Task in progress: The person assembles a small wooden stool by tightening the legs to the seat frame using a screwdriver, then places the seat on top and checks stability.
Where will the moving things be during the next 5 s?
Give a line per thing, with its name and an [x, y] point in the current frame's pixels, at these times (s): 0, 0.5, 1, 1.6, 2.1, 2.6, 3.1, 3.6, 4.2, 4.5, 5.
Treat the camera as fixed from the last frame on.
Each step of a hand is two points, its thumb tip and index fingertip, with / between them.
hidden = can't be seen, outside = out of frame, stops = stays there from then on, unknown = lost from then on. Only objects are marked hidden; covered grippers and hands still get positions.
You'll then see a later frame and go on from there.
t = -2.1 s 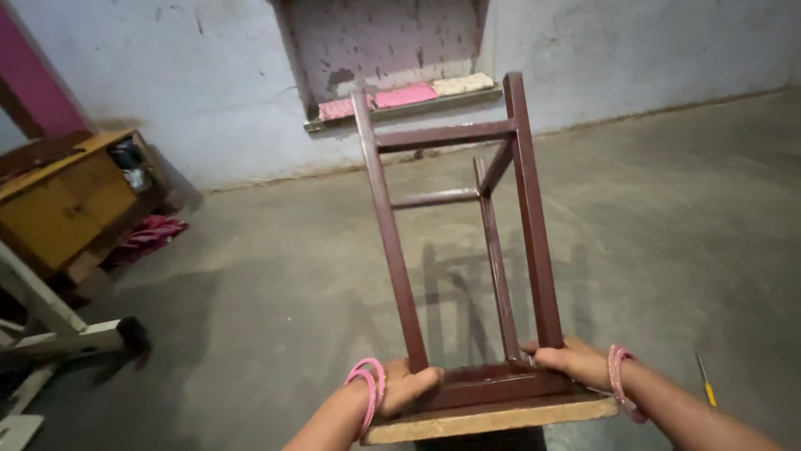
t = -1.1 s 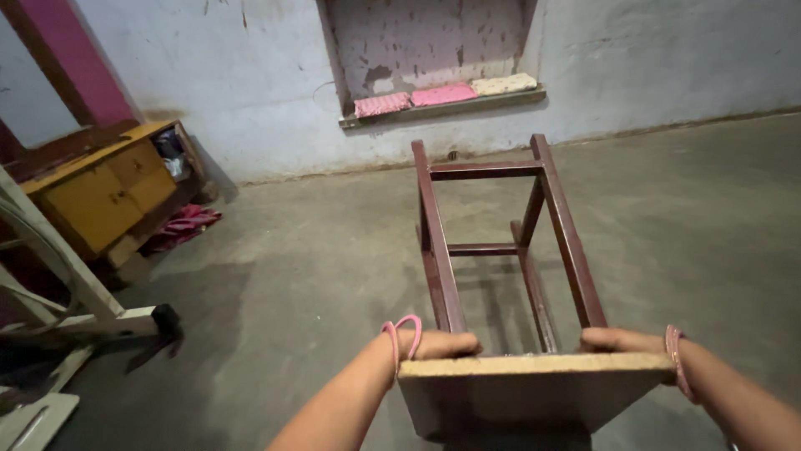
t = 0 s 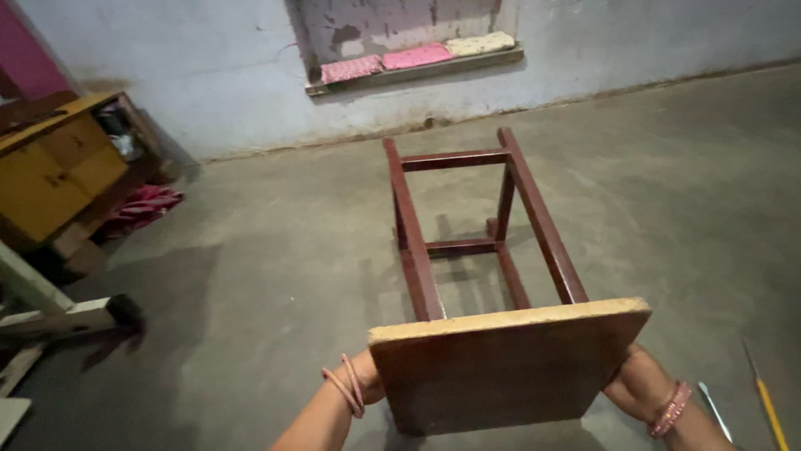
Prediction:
wooden stool: [488, 294] [487, 294] [483, 294] [486, 297] [485, 295] [483, 290] [482, 287] [490, 303] [489, 303] [504, 277] [521, 210]
left hand: [428, 339]/[445, 342] [424, 331]/[442, 329] [425, 332]/[437, 331] [429, 328]/[435, 325] [420, 332]/[437, 325] [403, 325]/[427, 326] [410, 323]/[431, 321] [378, 301]/[410, 295] [323, 317]/[382, 312] [324, 255]/[369, 295] [328, 151]/[374, 180]
right hand: [602, 332]/[579, 329] [598, 327]/[578, 319] [596, 327]/[576, 326] [582, 331]/[576, 326] [604, 335]/[590, 323] [627, 346]/[580, 323] [596, 342]/[580, 336] [615, 321]/[592, 326] [625, 255]/[602, 289] [651, 202]/[619, 253] [683, 109]/[655, 167]

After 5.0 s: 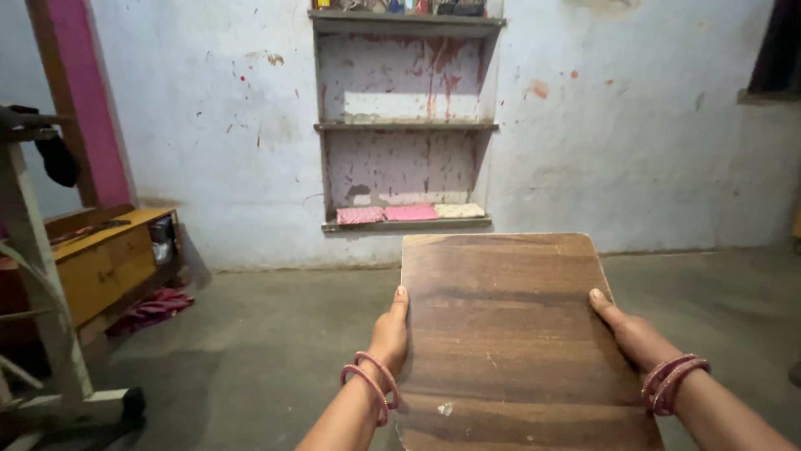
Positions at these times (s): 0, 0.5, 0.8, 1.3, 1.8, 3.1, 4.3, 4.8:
wooden stool: [513, 338] [528, 322] [529, 310] [528, 316] [530, 318] [540, 311] [551, 334] [559, 338]
left hand: [400, 288]/[418, 309] [423, 262]/[448, 272] [432, 266]/[456, 276] [435, 279]/[461, 288] [439, 277]/[462, 286] [455, 265]/[474, 283] [509, 342]/[499, 331] [515, 341]/[499, 337]
right hand: [593, 292]/[589, 321] [612, 282]/[599, 307] [614, 271]/[603, 294] [628, 288]/[617, 305] [644, 293]/[625, 305] [638, 278]/[627, 290] [614, 344]/[624, 339] [617, 343]/[628, 339]

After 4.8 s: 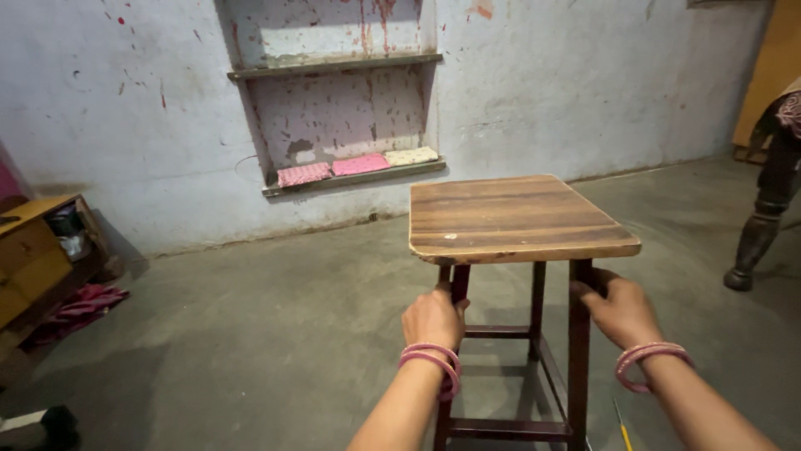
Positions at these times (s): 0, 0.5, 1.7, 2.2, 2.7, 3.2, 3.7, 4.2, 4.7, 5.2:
wooden stool: [516, 286] [515, 282] [519, 279] [513, 281] [508, 279] [530, 267] stops
yellow screwdriver: [625, 435] [625, 435] [625, 435] [625, 435] [625, 435] [625, 435] outside outside outside [757, 425]
left hand: [465, 303]/[449, 301] [466, 302]/[452, 301] [472, 301]/[452, 300] [459, 314]/[449, 304] [464, 313]/[447, 301] [538, 361]/[525, 340] outside outside outside outside
right hand: [576, 285]/[587, 277] [576, 284]/[588, 277] [580, 286]/[593, 276] [581, 304]/[591, 298] [574, 306]/[582, 296] [653, 394]/[659, 383] outside outside outside outside

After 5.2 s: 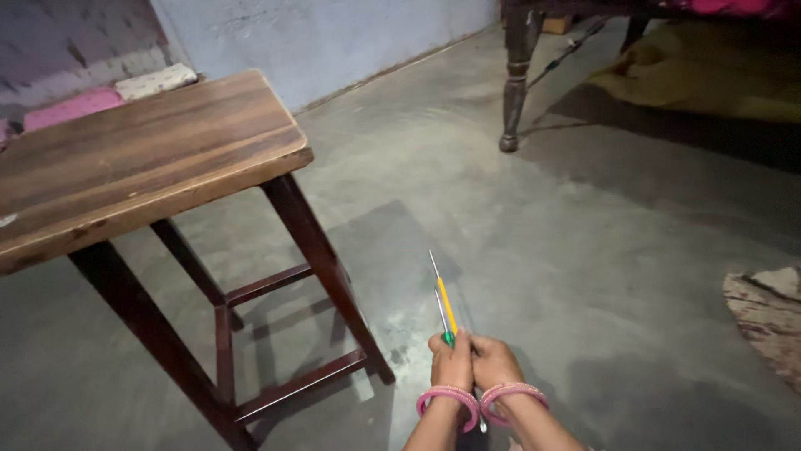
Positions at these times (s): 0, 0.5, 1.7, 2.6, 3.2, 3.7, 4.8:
yellow screwdriver: [447, 307] [521, 295] outside hidden hidden hidden hidden
green-handled screwdriver: [448, 337] [518, 325] outside hidden hidden hidden hidden
left hand: [460, 330]/[445, 338] [537, 324]/[516, 323] outside unknown
right hand: [457, 349]/[453, 343] [529, 344]/[520, 335] outside unknown

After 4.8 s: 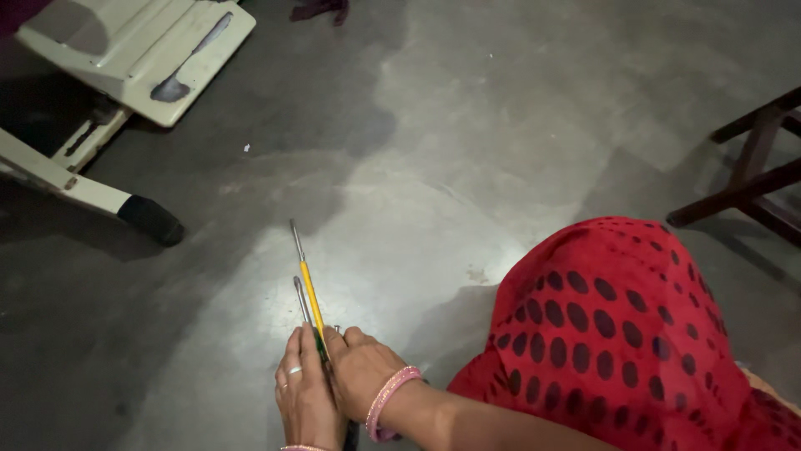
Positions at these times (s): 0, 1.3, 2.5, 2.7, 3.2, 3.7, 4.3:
yellow screwdriver: [312, 298] [288, 291] [227, 238] [227, 237] [231, 220] [227, 229] [227, 229]
green-handled screwdriver: [314, 333] [278, 344] [204, 271] [204, 268] [213, 234] [212, 255] [212, 255]
small metal screw: hidden hidden [229, 272] [228, 269] [233, 255] stops
left hand: [334, 364]/[304, 325] [302, 369]/[292, 320] [221, 290]/[228, 267] [220, 288]/[225, 262] [224, 278]/[221, 242] [314, 238]/[313, 196] [449, 171]/[446, 121]
right hand: [335, 376]/[332, 343] [338, 387]/[295, 367] [331, 330]/[308, 318] [333, 334]/[311, 320] [338, 305]/[313, 288] [368, 247]/[344, 215] [464, 171]/[465, 132]

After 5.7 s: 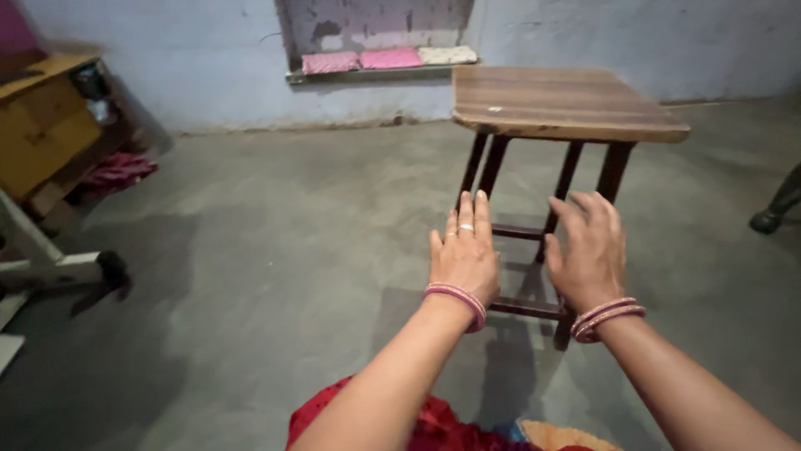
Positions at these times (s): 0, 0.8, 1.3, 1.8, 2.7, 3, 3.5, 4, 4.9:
wooden stool: [551, 169] [548, 170] [561, 166] [651, 162] [630, 160] [622, 158] [619, 158] [621, 150] [720, 151]
left hand: [493, 256]/[476, 194] [514, 213]/[473, 177] [500, 195]/[492, 169] [583, 191]/[569, 166] [578, 192]/[563, 173] [562, 189]/[554, 173] [564, 185]/[553, 172] [560, 181]/[551, 157] [651, 194]/[626, 158]
right hand: [551, 239]/[556, 199] [595, 213]/[625, 187] [603, 202]/[622, 187] [697, 202]/[725, 186] [689, 199]/[722, 184] [682, 199]/[715, 186] [673, 194]/[704, 178] [671, 190]/[697, 185] [748, 217]/[790, 213]

